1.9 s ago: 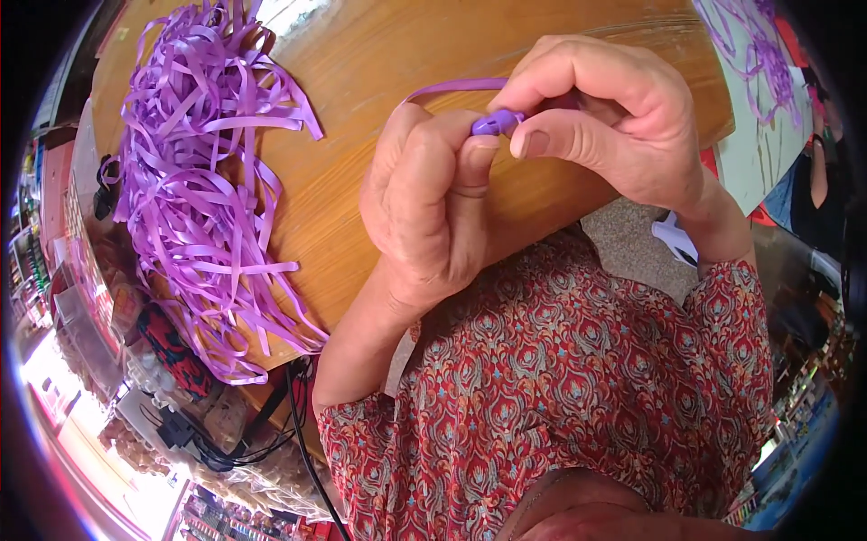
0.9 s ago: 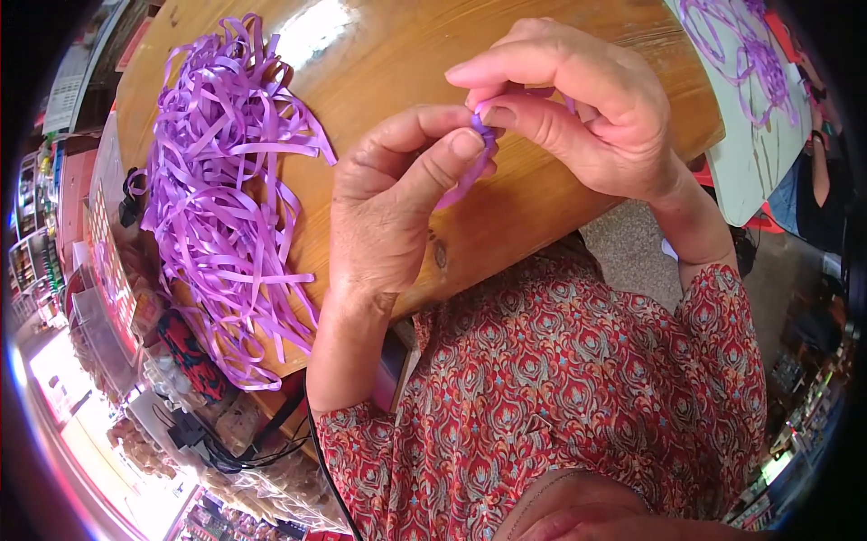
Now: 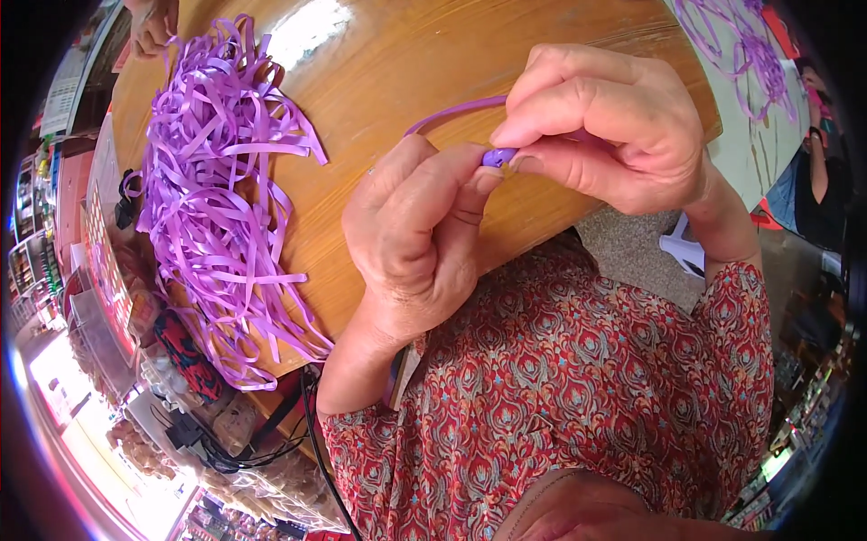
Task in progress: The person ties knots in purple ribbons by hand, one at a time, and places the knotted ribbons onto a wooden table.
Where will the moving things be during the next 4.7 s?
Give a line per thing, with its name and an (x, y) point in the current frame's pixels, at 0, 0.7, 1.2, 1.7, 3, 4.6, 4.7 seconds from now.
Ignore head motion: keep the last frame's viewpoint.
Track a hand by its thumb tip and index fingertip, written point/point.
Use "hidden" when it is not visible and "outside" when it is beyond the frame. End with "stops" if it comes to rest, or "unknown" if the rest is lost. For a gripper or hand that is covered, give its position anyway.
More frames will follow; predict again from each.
purple satin ribbon: (496, 157) (515, 189) (512, 148) (518, 159) (753, 41) hidden hidden
left hand: (489, 169)/(480, 153) (506, 199)/(505, 189) (491, 175)/(505, 156) (513, 169)/(507, 157) (502, 155)/(495, 112) (385, 126)/(383, 122) (380, 123)/(378, 118)
right hand: (523, 165)/(513, 133) (546, 195)/(528, 169) (530, 176)/(491, 109) (546, 170)/(543, 137) unknown

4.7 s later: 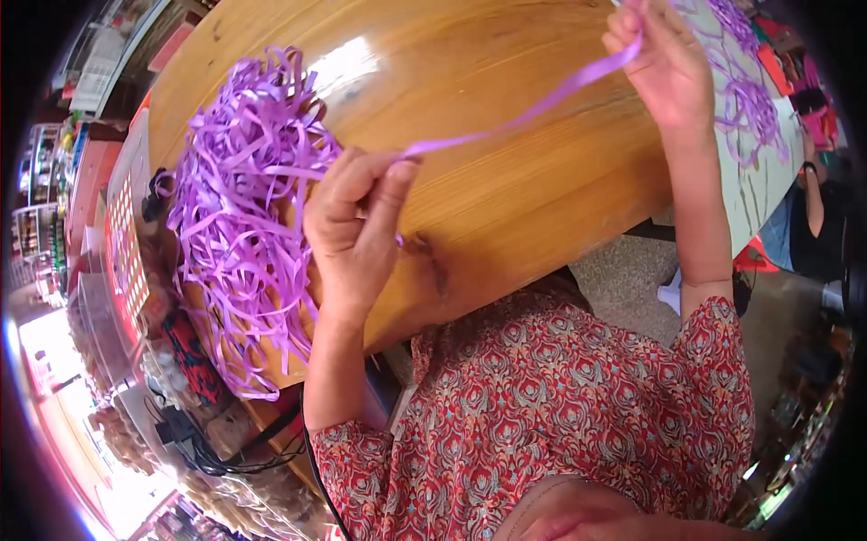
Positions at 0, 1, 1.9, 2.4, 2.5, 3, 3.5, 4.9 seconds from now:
purple satin ribbon: (522, 119) (464, 126) (513, 134) (524, 136) (515, 124) (490, 119) (493, 136) (494, 121)
left hand: (413, 166)/(412, 162) (362, 132)/(344, 102) (494, 138)/(490, 135) (500, 133)/(496, 119) (494, 136)/(489, 119) (498, 139)/(492, 126) (491, 140)/(493, 132) (492, 133)/(484, 123)
right hand: (666, 7)/(647, 0) (543, 139)/(531, 125) (550, 139)/(537, 123) (547, 161)/(530, 151) (540, 148)/(518, 135) (518, 136)/(505, 116) (521, 149)/(510, 124) (522, 133)/(518, 125)

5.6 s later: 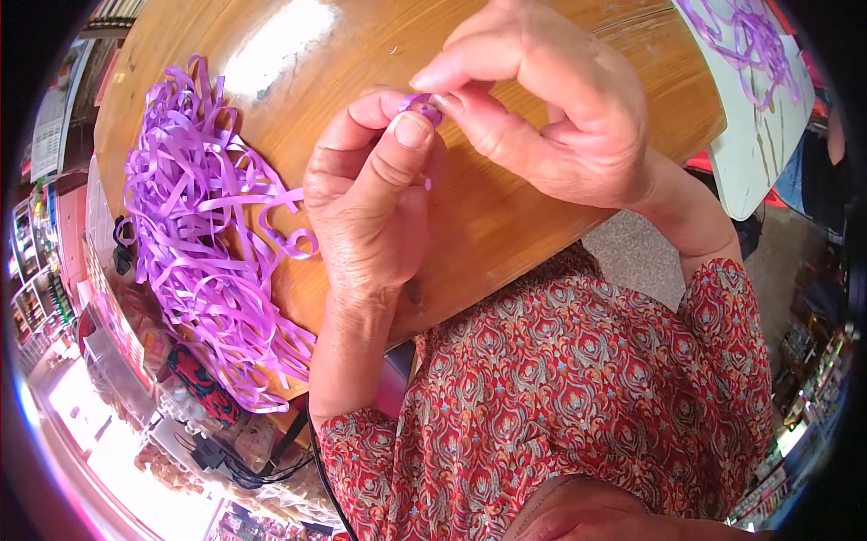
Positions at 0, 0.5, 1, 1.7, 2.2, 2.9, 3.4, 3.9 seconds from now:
purple satin ribbon: (421, 107) (427, 107) (444, 106) (470, 114) (487, 120) (259, 262) (359, 125) (483, 87)
left hand: (410, 126)/(403, 103) (420, 125)/(419, 103) (441, 138)/(427, 106) (423, 128)/(426, 113) (474, 136)/(462, 144) unknown
right hand: (457, 92)/(461, 78) (464, 114)/(470, 91) (483, 115)/(480, 106) (516, 127)/(462, 49) (514, 122)/(496, 93) (402, 251)/(377, 250) (585, 62)/(567, 52) (510, 88)/(483, 57)

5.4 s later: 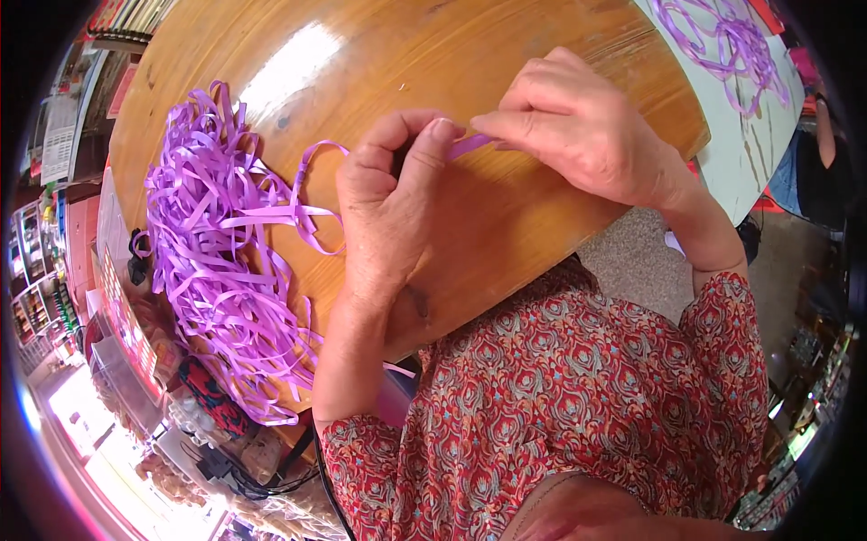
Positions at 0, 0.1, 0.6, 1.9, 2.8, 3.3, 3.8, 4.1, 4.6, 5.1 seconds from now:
purple satin ribbon: (466, 143) (458, 142) (482, 150) (454, 106) (437, 114) (420, 114) (421, 113) (424, 120) (416, 118) (448, 111)
left hand: (453, 134)/(454, 128) (460, 147)/(454, 132) (459, 137)/(450, 117) (461, 130)/(449, 113) (431, 135)/(432, 127) (425, 120)/(425, 115) (430, 123)/(419, 116) (415, 131)/(415, 114) (403, 130)/(405, 113) (441, 134)/(430, 107)
right hand: (517, 135)/(496, 118) (525, 134)/(505, 121) (517, 164)/(484, 148) (481, 109)/(461, 91) (490, 110)/(446, 85) (468, 118)/(442, 77) (468, 135)/(454, 118) (444, 111)/(434, 117) (453, 125)/(454, 112) (471, 105)/(468, 92)

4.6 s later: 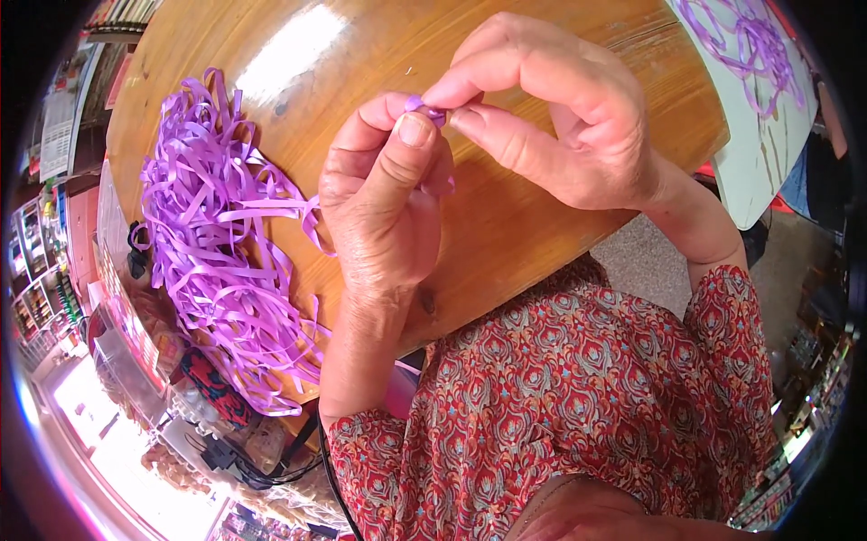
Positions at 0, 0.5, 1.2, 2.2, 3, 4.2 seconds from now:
purple satin ribbon: (425, 108) (462, 100) (454, 105) (482, 108) (421, 204) (478, 122)
left hand: (410, 122)/(412, 102) (453, 126)/(440, 94) (430, 124)/(426, 109) (455, 136)/(445, 129) (437, 236)/(433, 202) (292, 247)/(290, 233)
right hand: (468, 118)/(470, 104) (489, 95)/(485, 80) (491, 114)/(479, 86) (521, 91)/(509, 84) (485, 176)/(426, 130) (722, 58)/(705, 37)

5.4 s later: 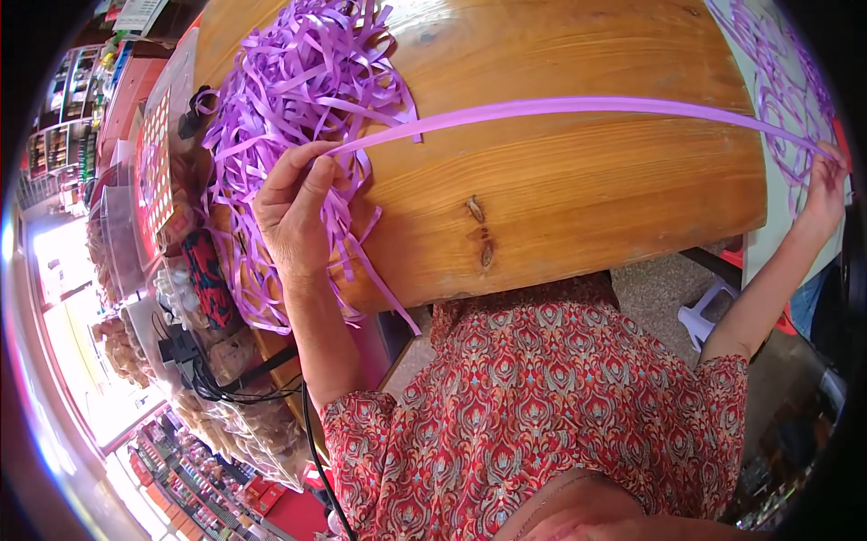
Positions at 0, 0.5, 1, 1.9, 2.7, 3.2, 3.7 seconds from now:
purple satin ribbon: (569, 104) (518, 91) (547, 128) (558, 145) (566, 131) stops
left hand: (324, 160)/(328, 143) (256, 152)/(264, 132) (536, 167)/(529, 137) (543, 161)/(536, 131) (552, 146)/(541, 115) (530, 129)/(534, 121) (541, 140)/(539, 132)

